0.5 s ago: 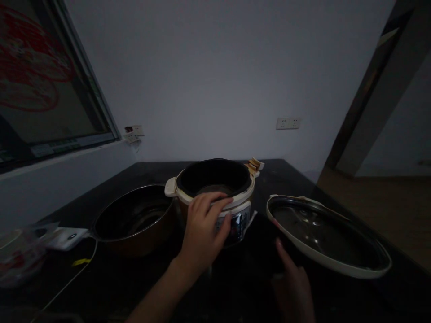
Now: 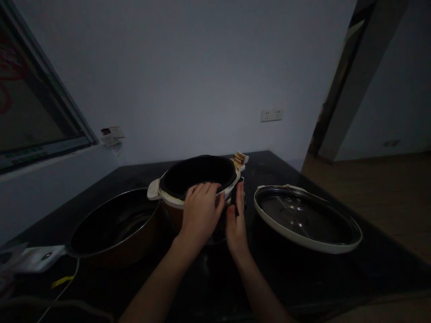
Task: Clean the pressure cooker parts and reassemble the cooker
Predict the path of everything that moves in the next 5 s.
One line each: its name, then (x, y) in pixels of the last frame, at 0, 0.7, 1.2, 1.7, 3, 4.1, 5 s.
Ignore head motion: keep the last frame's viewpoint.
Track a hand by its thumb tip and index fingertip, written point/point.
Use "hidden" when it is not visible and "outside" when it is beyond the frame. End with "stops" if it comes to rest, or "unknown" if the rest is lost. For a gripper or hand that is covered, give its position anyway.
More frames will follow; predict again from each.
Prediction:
black cloth with white edges: (237, 199) (234, 230) (238, 210) (238, 214) hidden hidden hidden
left hand: (221, 194)/(221, 188) (223, 195)/(219, 190) (218, 200)/(215, 196) (215, 200)/(210, 198) (192, 188)/(187, 199) (181, 193)/(181, 203) (180, 193)/(180, 204)
right hand: (230, 204)/(238, 183) (238, 223)/(242, 213) (242, 199)/(244, 189) (236, 215)/(244, 203) (223, 211)/(240, 196) (220, 222)/(237, 204) (242, 193)/(240, 183)

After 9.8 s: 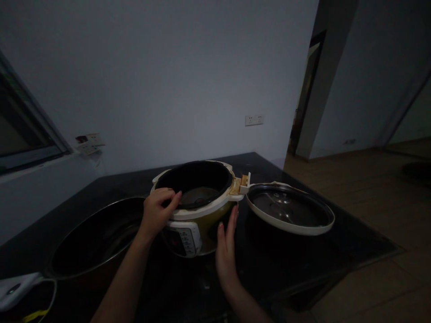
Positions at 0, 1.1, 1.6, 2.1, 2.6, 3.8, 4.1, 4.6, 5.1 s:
left hand: (180, 193)/(176, 208) (183, 191)/(179, 207) (193, 191)/(188, 208) (203, 187)/(200, 203) (205, 193)/(204, 202) (216, 285)/(231, 278) (219, 290)/(234, 276) (225, 292)/(235, 280) (108, 281)/(117, 267)
right hand: (220, 223)/(234, 207) (209, 222)/(228, 203) (221, 207)/(236, 191) (230, 197)/(240, 183) (230, 206)/(240, 190) (234, 256)/(224, 246) (250, 257)/(240, 246) (250, 276)/(238, 266) unknown

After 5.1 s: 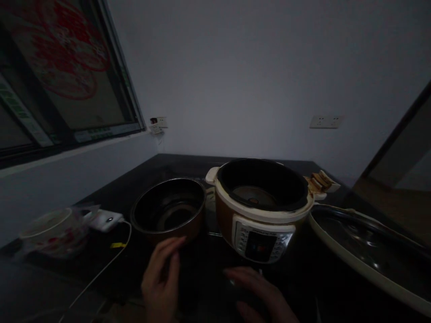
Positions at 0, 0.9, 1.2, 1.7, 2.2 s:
dark inner pot: (170, 211) (172, 213) (171, 213) (140, 199) (211, 144)
left hand: (177, 253)/(184, 243) (142, 204)/(143, 196) (140, 203)/(143, 195) (76, 186)/(89, 169) (138, 118)/(149, 96)

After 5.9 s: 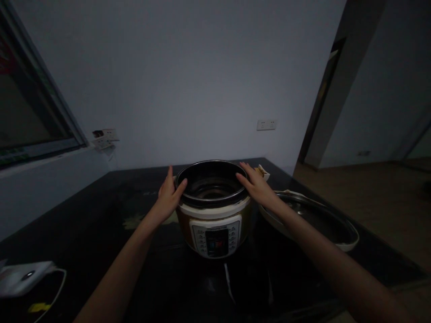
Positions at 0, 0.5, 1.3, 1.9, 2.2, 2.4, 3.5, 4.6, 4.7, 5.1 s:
white-rimmed pressure cooker lid: (313, 220) (313, 220) (315, 217) (306, 212) (309, 210) (321, 204) (197, 126) (205, 155) (207, 157) (209, 169)
right hand: (235, 175)/(235, 164) (381, 227)/(361, 211) (340, 255)/(335, 247) (308, 234)/(308, 224) (307, 236)/(310, 227) (318, 229)/(319, 221) (213, 138)/(220, 76) (195, 126)/(192, 108) (199, 130)/(197, 111) (199, 145)/(201, 129)

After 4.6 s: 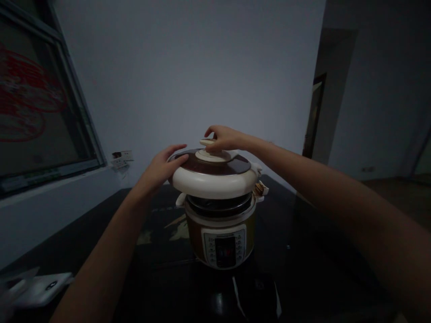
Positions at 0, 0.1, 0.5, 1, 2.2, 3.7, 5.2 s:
white-rimmed pressure cooker lid: (214, 172) (216, 174) (218, 183) (219, 190) (221, 193) (220, 197) (221, 199)
left hand: (190, 155)/(186, 144) (202, 157)/(201, 146) (216, 166)/(219, 155) (225, 173)/(224, 165) (225, 177)/(223, 168) (223, 181)/(223, 175) (228, 179)/(220, 177)
right hand: (208, 150)/(205, 137) (210, 153)/(208, 139) (210, 164)/(211, 152) (213, 168)/(213, 161) (276, 186)/(275, 185) (248, 218)/(248, 197) (256, 204)/(249, 192)

